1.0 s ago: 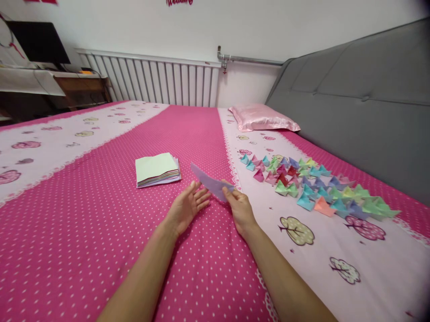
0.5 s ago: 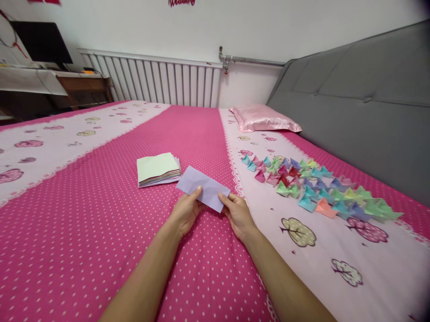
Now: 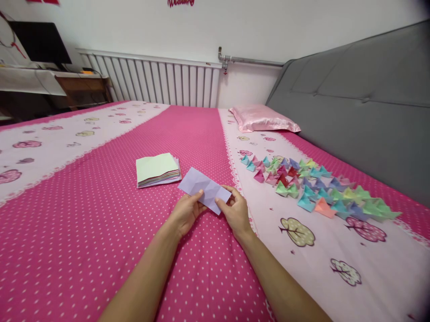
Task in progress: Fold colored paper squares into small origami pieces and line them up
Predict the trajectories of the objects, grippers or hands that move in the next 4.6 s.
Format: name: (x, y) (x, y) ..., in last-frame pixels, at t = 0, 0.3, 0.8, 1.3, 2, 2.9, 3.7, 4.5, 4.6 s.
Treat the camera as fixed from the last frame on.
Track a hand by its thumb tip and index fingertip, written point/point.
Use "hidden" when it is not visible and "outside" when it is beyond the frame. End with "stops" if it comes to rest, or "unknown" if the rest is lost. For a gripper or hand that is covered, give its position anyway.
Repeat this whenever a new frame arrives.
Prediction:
lavender origami paper: (205, 190) (207, 192) (205, 194) (206, 200) (206, 203) (206, 215) (204, 212) stops
left hand: (205, 190)/(208, 186) (207, 193)/(211, 189) (205, 189)/(208, 188) (209, 191)/(212, 189) (210, 193)/(209, 190) (209, 193)/(210, 192) (198, 184)/(203, 185) (205, 193)/(206, 196) (206, 195)/(208, 199)
right hand: (217, 198)/(221, 186) (220, 195)/(221, 188) (216, 197)/(216, 198) (217, 197)/(220, 183) (213, 199)/(210, 188) (211, 201)/(208, 202) (213, 199)/(209, 202) (219, 202)/(211, 199) (219, 206)/(210, 204)

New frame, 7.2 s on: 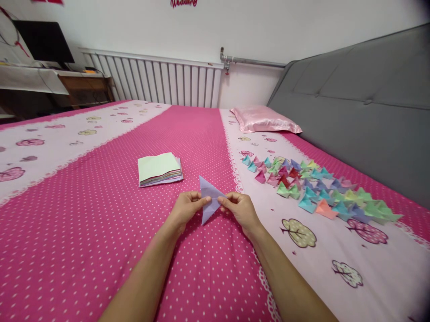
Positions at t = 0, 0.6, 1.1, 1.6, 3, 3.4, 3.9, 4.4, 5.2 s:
left hand: (214, 199)/(211, 202) (215, 198)/(214, 206) (215, 197)/(216, 204) (217, 202)/(215, 199) (215, 205)/(215, 201) (215, 206)/(216, 202) (215, 205)/(215, 201) (214, 204)/(214, 201) (212, 205)/(215, 191)
right hand: (219, 197)/(221, 204) (225, 192)/(223, 200) (224, 196)/(224, 190) (219, 196)/(215, 195) (217, 196)/(215, 199) (216, 198)/(215, 199) (212, 212)/(214, 198) (212, 210)/(214, 198) (217, 209)/(213, 192)

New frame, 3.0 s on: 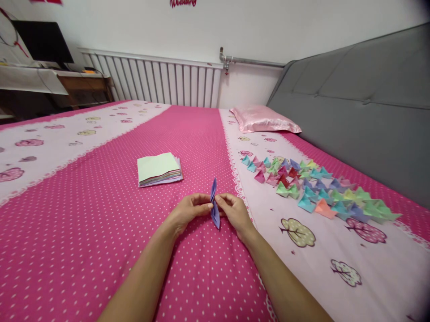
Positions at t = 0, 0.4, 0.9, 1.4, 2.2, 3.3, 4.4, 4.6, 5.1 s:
left hand: (214, 205)/(215, 201) (215, 206)/(215, 202) (214, 205)/(214, 201) (214, 204)/(214, 201) (211, 206)/(215, 191) (207, 196)/(214, 194) (219, 203)/(216, 206) (220, 208)/(214, 214) (221, 217)/(216, 216)
right hand: (216, 197)/(214, 199) (216, 198)/(214, 199) (211, 212)/(213, 198) (211, 210)/(213, 198) (217, 209)/(213, 192) (225, 200)/(218, 194) (218, 197)/(217, 192) (218, 197)/(217, 199) (224, 192)/(222, 197)

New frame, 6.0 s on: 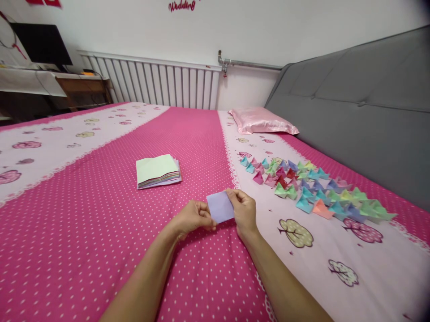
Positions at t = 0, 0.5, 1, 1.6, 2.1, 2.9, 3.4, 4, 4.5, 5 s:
lavender origami paper: (220, 207) (216, 198) (213, 203) (212, 200) (217, 208) (205, 202) stops
left hand: (218, 227)/(216, 224) (217, 207)/(217, 204) (213, 199)/(213, 204) (211, 196)/(210, 205) (216, 202)/(216, 209) (203, 194)/(204, 197) (203, 195)/(204, 198) (202, 194)/(203, 195) (199, 193)/(200, 192) (199, 194)/(201, 192)
right hand: (229, 191)/(226, 194) (217, 198)/(216, 199) (218, 196)/(218, 199) (223, 192)/(219, 198) (221, 195)/(219, 198) (222, 201)/(217, 193) (220, 198)/(216, 196) (217, 203)/(215, 193) (209, 214)/(212, 188) (210, 212)/(210, 190)

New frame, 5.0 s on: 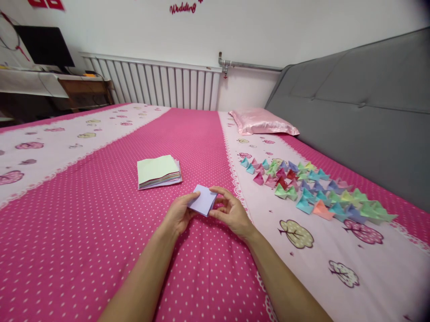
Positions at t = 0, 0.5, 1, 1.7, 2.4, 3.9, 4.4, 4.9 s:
lavender origami paper: (204, 200) (209, 205) (213, 207) (212, 207) (212, 219) (205, 204) (206, 203) (211, 193)
left hand: (200, 194)/(202, 193) (207, 197)/(210, 201) (211, 197)/(217, 206) (212, 201)/(215, 207) (218, 214)/(208, 217) (200, 189)/(202, 197) (195, 186)/(198, 193) (213, 200)/(212, 198)
right hand: (210, 213)/(211, 190) (214, 208)/(208, 201) (213, 203)/(213, 203) (217, 200)/(221, 193) (212, 205)/(215, 204) (212, 208)/(214, 197) (212, 208)/(215, 197) (214, 202)/(214, 195)

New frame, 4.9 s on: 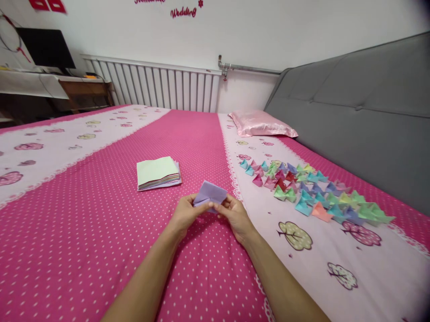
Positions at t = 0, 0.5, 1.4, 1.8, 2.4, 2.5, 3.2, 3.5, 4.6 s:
lavender origami paper: (210, 195) (207, 203) (208, 211) (203, 204) (203, 204) (203, 204) (207, 207) (212, 210) (211, 210)
left hand: (212, 202)/(212, 200) (205, 209)/(206, 210) (204, 197)/(210, 198) (198, 196)/(201, 194) (198, 197)/(202, 195) (198, 196)/(201, 195) (203, 198)/(208, 198) (206, 200)/(212, 202) (214, 205)/(214, 207)
right hand: (214, 204)/(214, 197) (216, 203)/(215, 197) (220, 209)/(217, 207) (219, 211)/(211, 198) (214, 212)/(209, 201) (215, 212)/(208, 201) (213, 207)/(210, 203) (213, 204)/(216, 205) (214, 204)/(216, 202)

